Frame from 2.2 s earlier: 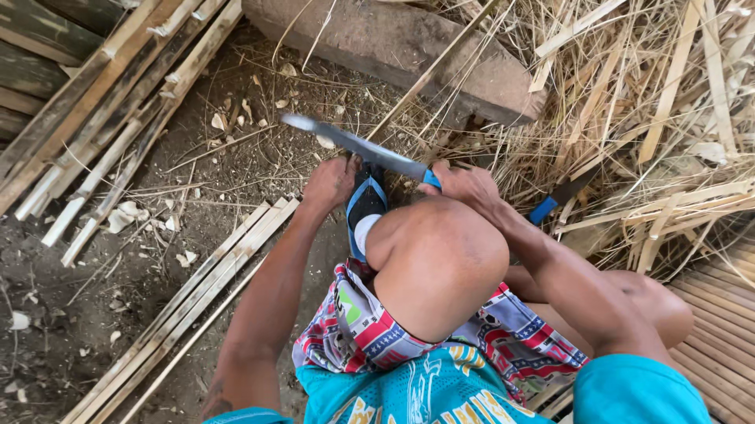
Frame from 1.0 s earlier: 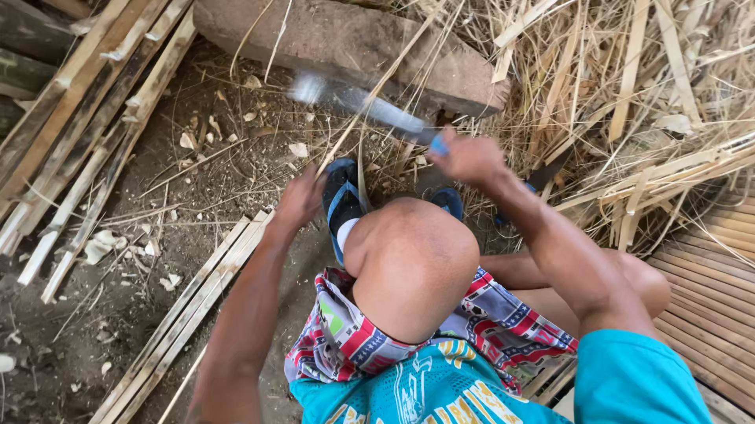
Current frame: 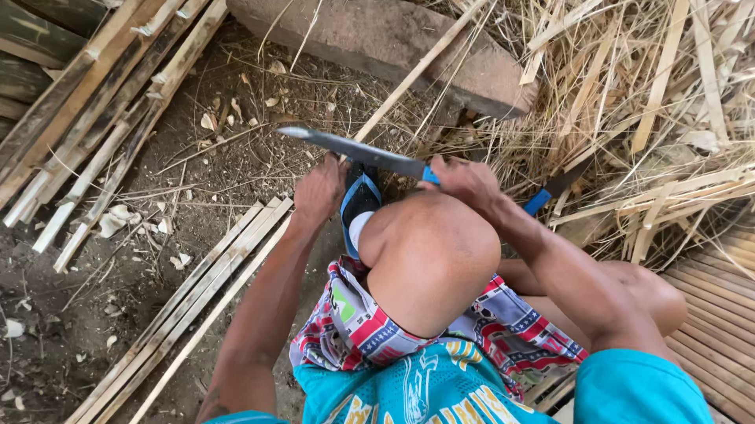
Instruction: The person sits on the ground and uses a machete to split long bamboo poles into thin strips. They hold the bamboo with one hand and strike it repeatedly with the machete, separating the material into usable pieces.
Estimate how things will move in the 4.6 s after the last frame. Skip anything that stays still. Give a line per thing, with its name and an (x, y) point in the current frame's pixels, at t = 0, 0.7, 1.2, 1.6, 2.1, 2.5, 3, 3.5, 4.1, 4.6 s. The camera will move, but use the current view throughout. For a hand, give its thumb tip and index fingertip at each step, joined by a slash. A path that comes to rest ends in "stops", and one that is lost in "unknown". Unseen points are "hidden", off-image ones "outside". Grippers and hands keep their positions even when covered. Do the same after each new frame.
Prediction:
machete with blue handle: (372, 155) (424, 99) (398, 137) (392, 130) (475, 63) (462, 70) (463, 61) (480, 60) (457, 67) (427, 92)
thin bamboo strip: (339, 161) (337, 178) (332, 169) (339, 165) (325, 190) (345, 164) (333, 185) (333, 182) (330, 173) (351, 174)
left hand: (344, 163)/(331, 165) (342, 182)/(332, 182) (336, 174)/(330, 170) (331, 178)/(337, 154) (324, 200)/(322, 179) (391, 119)/(396, 93) (333, 192)/(328, 185) (340, 188)/(329, 182) (332, 179)/(322, 178) (353, 176)/(351, 181)
right hand: (427, 175)/(447, 161) (459, 153)/(478, 153) (457, 155)/(477, 139) (436, 174)/(456, 159) (492, 119)/(509, 128) (478, 129)/(494, 134) (486, 114)/(502, 124) (496, 112)/(511, 123) (487, 129)/(505, 138) (452, 145)/(468, 144)

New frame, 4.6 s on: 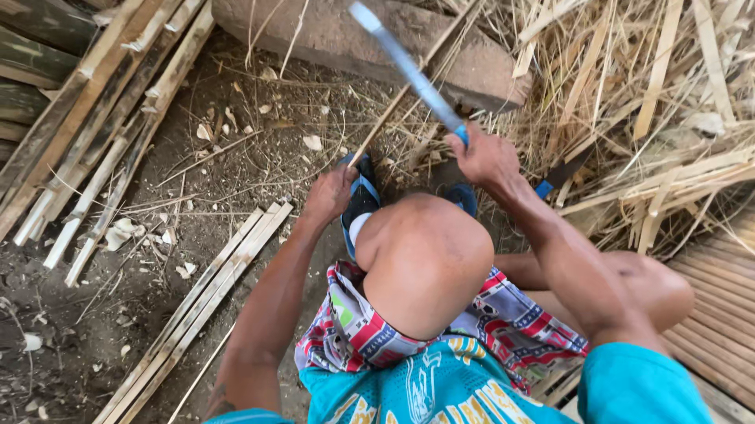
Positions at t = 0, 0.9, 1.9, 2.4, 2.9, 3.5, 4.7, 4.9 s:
machete with blue handle: (420, 82) (440, 70) (400, 100) (440, 60) (394, 131) (395, 106) (370, 149) (437, 67)
thin bamboo strip: (347, 171) (337, 155) (333, 166) (338, 174) (334, 174) (338, 166) (353, 161) (352, 165)
left hand: (349, 173)/(348, 178) (344, 154)/(339, 153) (337, 169)/(326, 169) (343, 176)/(332, 177) (339, 179)/(333, 185) (335, 173)/(333, 173) (353, 157)/(354, 175) (354, 162)/(352, 179)
right hand: (447, 137)/(465, 134) (469, 132)/(490, 135) (443, 148)/(465, 145) (473, 122)/(493, 130) (446, 153)/(467, 144) (442, 159)/(463, 145) (430, 167)/(447, 158) (455, 129)/(476, 129)

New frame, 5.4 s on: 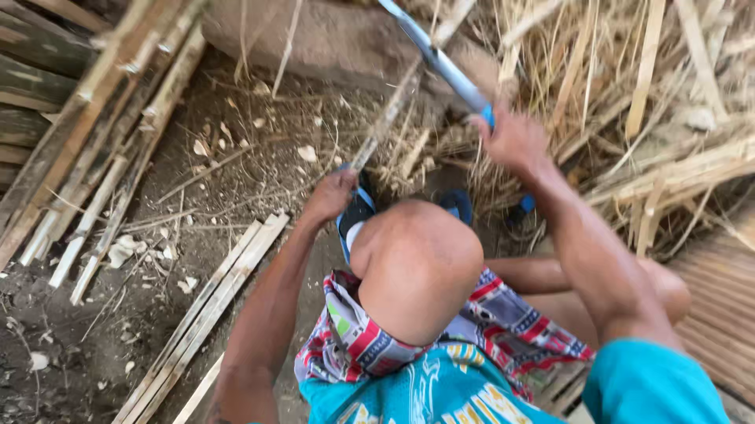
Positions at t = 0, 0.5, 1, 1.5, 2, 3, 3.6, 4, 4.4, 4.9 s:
machete with blue handle: (446, 67) (459, 57) (443, 60) (398, 98) (488, 37) (476, 37) (446, 48) (462, 37) (447, 30) (460, 26)
thin bamboo strip: (352, 172) (333, 181) (312, 199) (326, 179) (318, 179) (314, 181) (319, 173) (306, 182) (308, 172) (307, 175)
left hand: (352, 172)/(351, 189) (334, 181)/(329, 199) (311, 200)/(309, 218) (333, 182)/(326, 179) (320, 189)/(313, 180) (320, 186)/(307, 186) (318, 178)/(308, 174) (311, 179)/(303, 178) (314, 169)/(310, 169) (347, 138)/(334, 115)
right hand: (471, 109)/(495, 109) (483, 122)/(502, 127) (478, 118)/(494, 120) (444, 146)/(467, 142) (499, 93)/(518, 99) (494, 100)/(508, 107) (480, 105)/(498, 107) (488, 108)/(501, 110) (476, 95)/(496, 98) (478, 100)/(503, 91)

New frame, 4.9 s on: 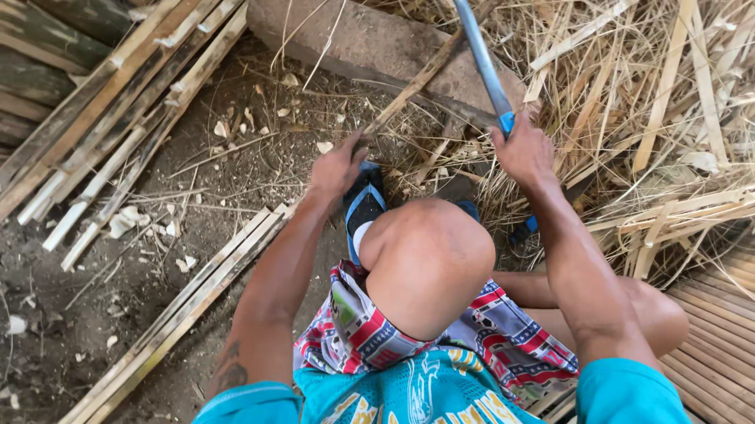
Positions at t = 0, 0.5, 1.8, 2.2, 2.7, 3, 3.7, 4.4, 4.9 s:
machete with blue handle: (484, 61) (448, 73) (293, 78) (296, 51) (307, 44) (342, 43) (474, 91) (459, 77) (378, 148)
thin bamboo strip: (324, 179) (259, 219) (160, 315) stops
wide pale bamboo strip: (156, 118) (156, 118) (156, 118) (162, 88) (146, 83) (170, 68) (415, 67) (388, 125) (386, 138)
left hand: (365, 149)/(356, 127) (333, 159)/(325, 141) (211, 151)/(200, 144) (208, 89)/(189, 64) (189, 67)/(168, 46) (189, 70)/(175, 67) (422, 47)/(415, 23) (379, 129)/(382, 130) (376, 157)/(379, 169)
right hand: (493, 130)/(517, 125) (470, 138)/(487, 134) (342, 119)/(356, 107) (337, 96)/(356, 96) (349, 98)/(368, 98) (382, 109)/(397, 116) (477, 148)/(485, 152) (470, 155)/(483, 149) (434, 179)/(448, 170)

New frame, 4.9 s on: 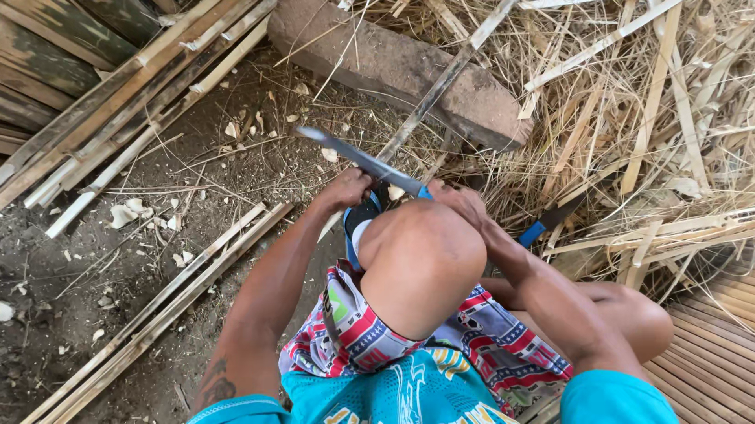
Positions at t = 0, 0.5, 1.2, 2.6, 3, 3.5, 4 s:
machete with blue handle: (375, 166) (380, 168) (438, 101) (400, 117) (385, 142) (412, 116) (392, 124)
wide pale bamboo strip: (383, 157) (379, 159) (362, 172) (360, 161) (360, 164) (357, 169) (366, 157)
left hand: (373, 174)/(375, 186) (356, 182)/(355, 199) (352, 191)/(349, 198) (360, 177)/(343, 176) (354, 189)/(337, 187) (351, 196)/(334, 189) (376, 169)/(356, 164)
right hand: (428, 198)/(442, 190) (429, 196)/(446, 185) (466, 143)/(483, 149) (430, 166)/(447, 165) (433, 177)/(451, 167) (439, 165)/(457, 161) (433, 165)/(453, 165)

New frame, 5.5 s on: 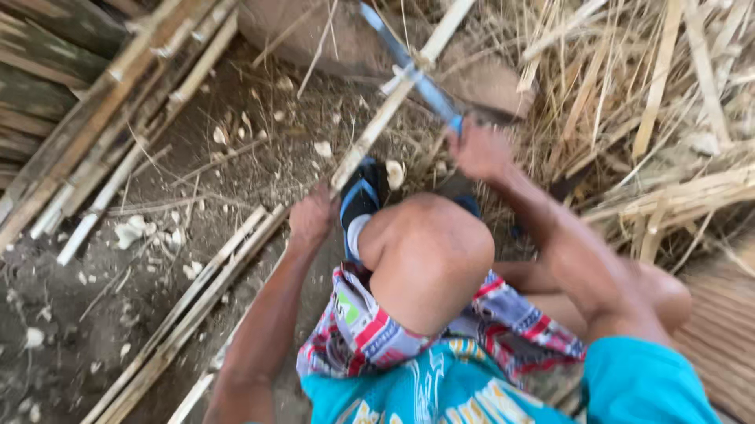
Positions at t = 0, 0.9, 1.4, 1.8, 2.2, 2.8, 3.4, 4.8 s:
machete with blue handle: (420, 80) (474, 66) (468, 62) (382, 123) (364, 153) (433, 82) (416, 90) (416, 100)
wide pale bamboo strip: (337, 181) (324, 196) (325, 194) (356, 165) (349, 177) (330, 197) (346, 186) (350, 175)
left hand: (342, 198)/(327, 188) (330, 208)/(311, 202) (331, 209)/(314, 203) (372, 170)/(351, 162) (353, 191)/(334, 182) (334, 209)/(316, 198) (357, 191)/(338, 184) (372, 175)/(352, 159)
right hand: (446, 133)/(464, 134) (495, 119)/(515, 125) (484, 117)/(493, 123) (422, 167)/(443, 161) (412, 180)/(427, 171) (461, 128)/(482, 127) (440, 141)/(461, 148) (447, 155)/(466, 151)

